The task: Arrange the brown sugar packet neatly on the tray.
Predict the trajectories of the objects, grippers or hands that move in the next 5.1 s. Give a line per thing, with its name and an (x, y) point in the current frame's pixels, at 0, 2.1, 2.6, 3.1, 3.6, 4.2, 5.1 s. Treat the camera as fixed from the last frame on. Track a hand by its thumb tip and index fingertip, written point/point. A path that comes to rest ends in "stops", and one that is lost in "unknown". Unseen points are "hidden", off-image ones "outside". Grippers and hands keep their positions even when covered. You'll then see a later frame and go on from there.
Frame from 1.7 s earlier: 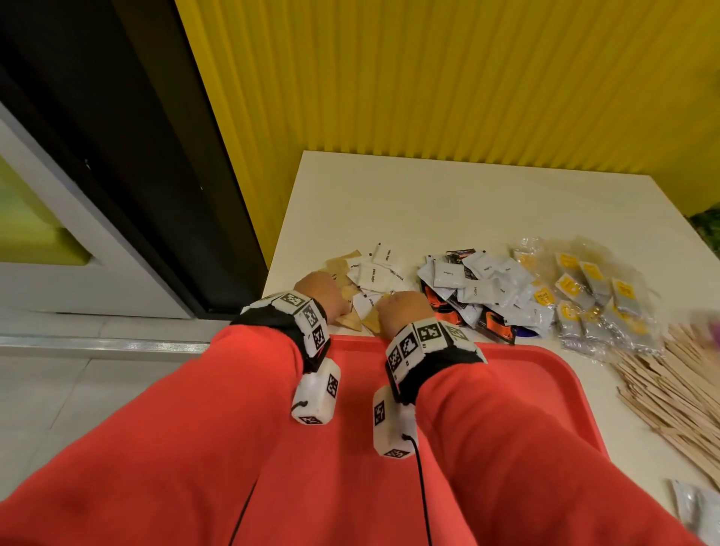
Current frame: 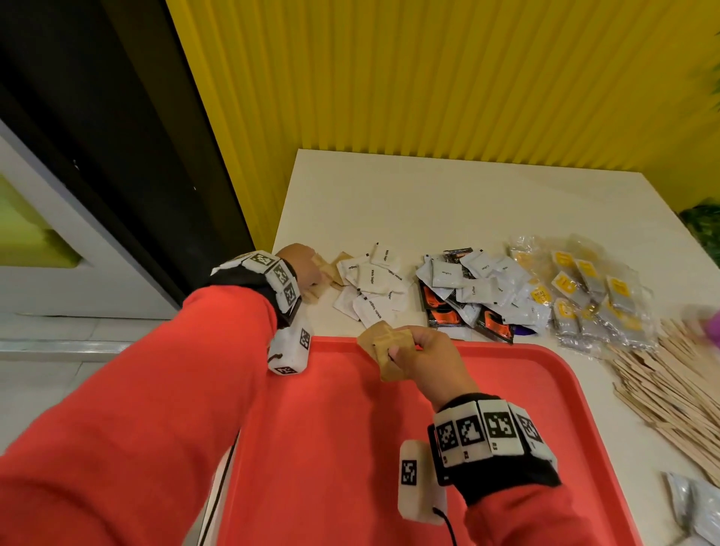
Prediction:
bunch of brown sugar packets: (384, 348) (387, 350) (395, 348) (392, 345) (338, 385) (328, 384) (317, 382)
brown sugar packet: hidden hidden hidden (327, 283) (311, 327) (289, 351) (298, 348)
left hand: (320, 275)/(309, 256) (335, 293)/(343, 294) unknown
right hand: (393, 350)/(382, 348) (401, 349)/(395, 353) (407, 348)/(401, 349) (406, 347)/(401, 351) (352, 372)/(337, 366) (339, 377)/(337, 374) (328, 376)/(320, 373)

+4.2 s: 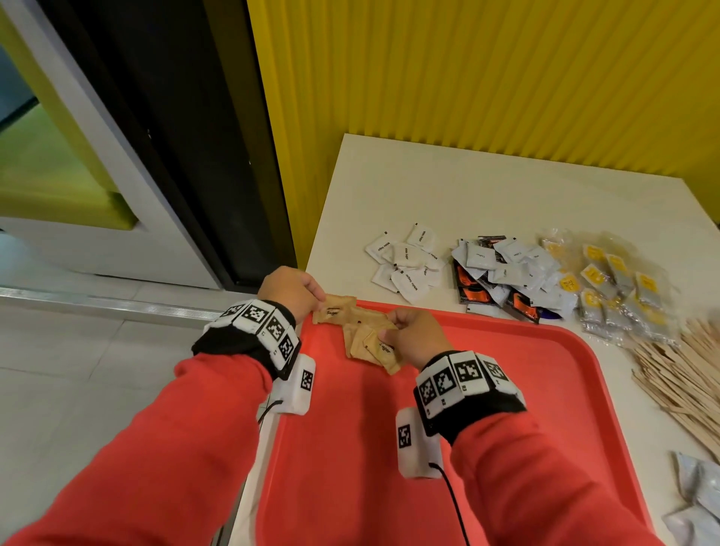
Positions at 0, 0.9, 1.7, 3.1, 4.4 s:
bunch of brown sugar packets: (369, 340) (358, 337) (360, 340) (345, 340) (343, 343)
left hand: (319, 304)/(326, 300) (332, 317)/(337, 309) (345, 325)/(352, 318) (320, 319)/(321, 303) (343, 340)/(350, 319)
right hand: (378, 336)/(379, 331) (367, 335)/(363, 329) (369, 328)/(369, 321) (358, 339)/(347, 313) (360, 361)/(357, 339)

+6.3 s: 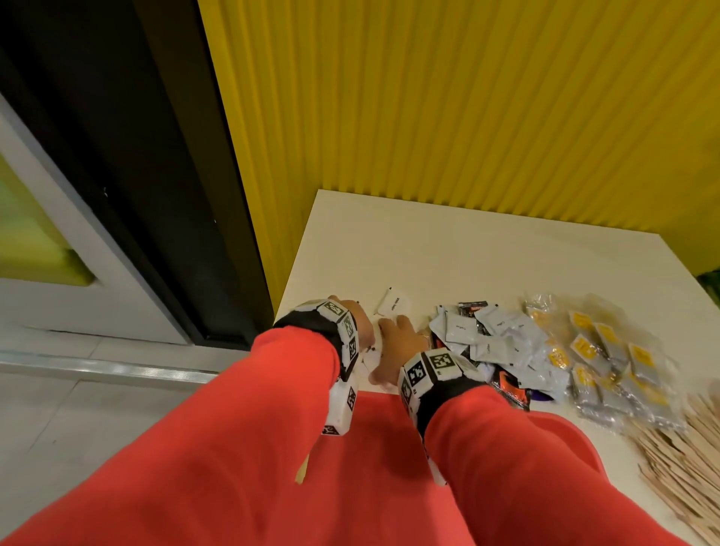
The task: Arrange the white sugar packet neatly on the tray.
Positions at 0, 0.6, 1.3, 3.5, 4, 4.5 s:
bunch of white sugar packets: (380, 326) (379, 337) (390, 338) (501, 410) (521, 418) (513, 407)
white sugar packet: hidden hidden hidden hidden (389, 378) (409, 348)
left hand: (369, 337)/(350, 335) (385, 358)/(356, 347) (389, 337)/(386, 324) (459, 359)/(465, 356) (405, 363)/(387, 360) (393, 351)/(392, 322)
right hand: (368, 380)/(380, 328) (375, 387)/(388, 334) (383, 342)/(393, 325) (484, 410)/(476, 382) (498, 402)/(496, 384) (499, 393)/(495, 368)

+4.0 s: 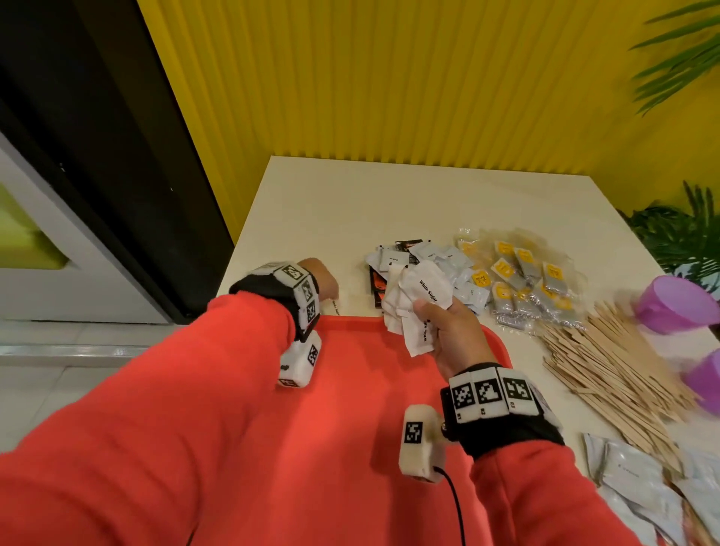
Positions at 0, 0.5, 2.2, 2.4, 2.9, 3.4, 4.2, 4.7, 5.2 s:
bunch of white sugar packets: (416, 304) (412, 294) (339, 331) (331, 328) (354, 310) (323, 320) (312, 326) (312, 328) (327, 319)
white sugar packet: (330, 305) (346, 279) (227, 390) (227, 390) hidden hidden hidden hidden hidden
white sugar packet: hidden hidden hidden hidden (279, 345) (215, 419) (213, 427) stops
left hand: (340, 289)/(328, 291) (330, 280)/(331, 258) (205, 372)/(201, 350) (260, 322)/(255, 316) (275, 316)/(291, 299) (222, 377)/(219, 381) (263, 348)/(258, 340) (264, 357)/(270, 348) (256, 353)/(237, 357)
right hand: (410, 304)/(406, 288) (411, 297)/(405, 275) (339, 330)/(337, 328) (331, 330)/(328, 324) (343, 319)/(341, 302) (322, 323)/(319, 316) (311, 330)/(307, 318) (310, 335)/(305, 326) (315, 333)/(318, 309)

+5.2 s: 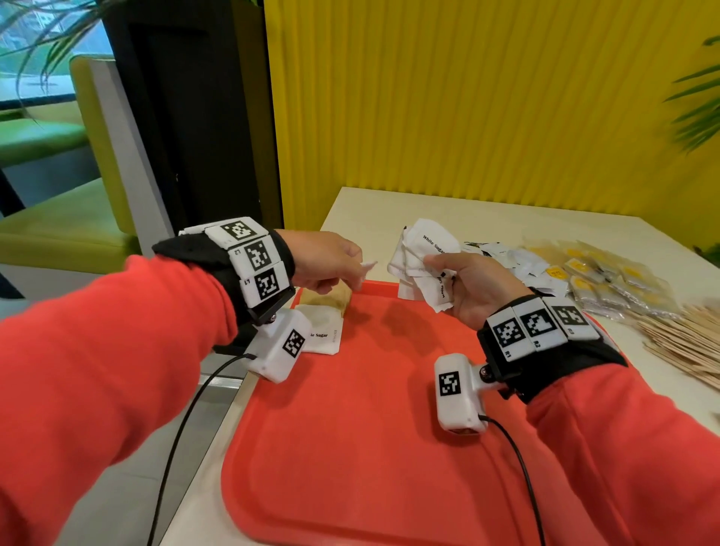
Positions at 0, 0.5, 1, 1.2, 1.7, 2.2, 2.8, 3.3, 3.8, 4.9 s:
bunch of white sugar packets: (424, 262) (415, 270) (408, 270) (409, 270) (415, 262) (534, 319) (539, 345) (492, 280) (434, 256) (442, 253)
white sugar packet: (367, 268) (326, 317) (310, 344) (310, 344) hidden hidden (322, 343) (322, 343) (322, 343) hidden
white sugar packet: hidden hidden hidden hidden hidden hidden hidden (454, 292) (406, 297) (308, 349)
left hand: (357, 285)/(349, 272) (322, 315)/(334, 296) (308, 342)/(321, 333) (306, 340)/(323, 326) (414, 282)/(414, 263) (500, 314)/(524, 320) (500, 336)/(498, 337) (432, 287)/(430, 280) (388, 297)/(399, 287) (291, 345)/(285, 335)
right hand: (416, 270)/(412, 259) (412, 273)/(409, 266) (409, 273)/(408, 268) (407, 273)/(407, 269) (412, 272)/(397, 254) (521, 327)/(503, 292) (533, 353)/(525, 304) (486, 291)/(484, 254) (431, 267)/(415, 230) (441, 261)/(427, 223)

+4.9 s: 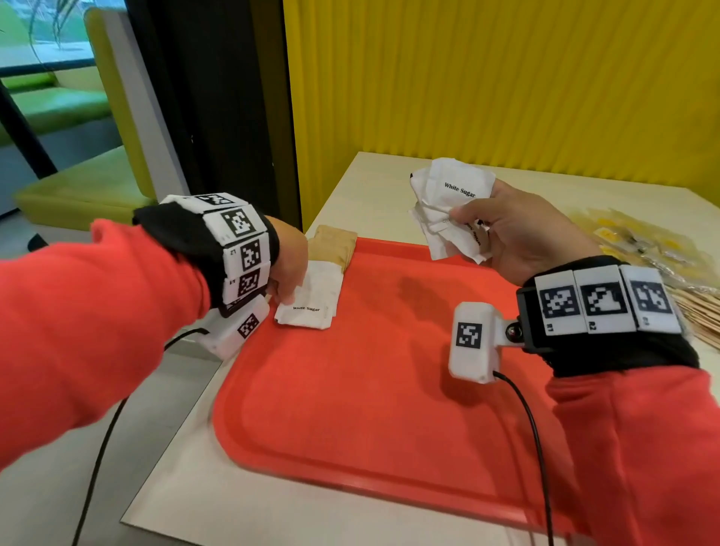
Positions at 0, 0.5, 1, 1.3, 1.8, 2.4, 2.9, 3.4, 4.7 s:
bunch of white sugar packets: (450, 207) (451, 209) (452, 211) (456, 207) (492, 198) (444, 231) (468, 219) (467, 216) (423, 213)
white sugar packet: hidden hidden hidden hidden hidden (443, 196) (398, 202) (338, 293) (325, 305)
left hand: (291, 300)/(287, 292) (296, 295)/(281, 295) (282, 288)/(274, 286) (290, 284)/(286, 279) (329, 268)/(314, 264) (427, 189)/(420, 176) (377, 188)/(373, 179) (330, 282)/(335, 276) (414, 203)/(417, 196)
right hand: (448, 215)/(436, 174) (450, 216)/(436, 179) (448, 221)/(435, 183) (452, 216)/(439, 178) (489, 203)/(472, 167) (435, 229)/(422, 193) (456, 229)/(453, 203) (462, 224)/(460, 196) (436, 251)/(431, 214)

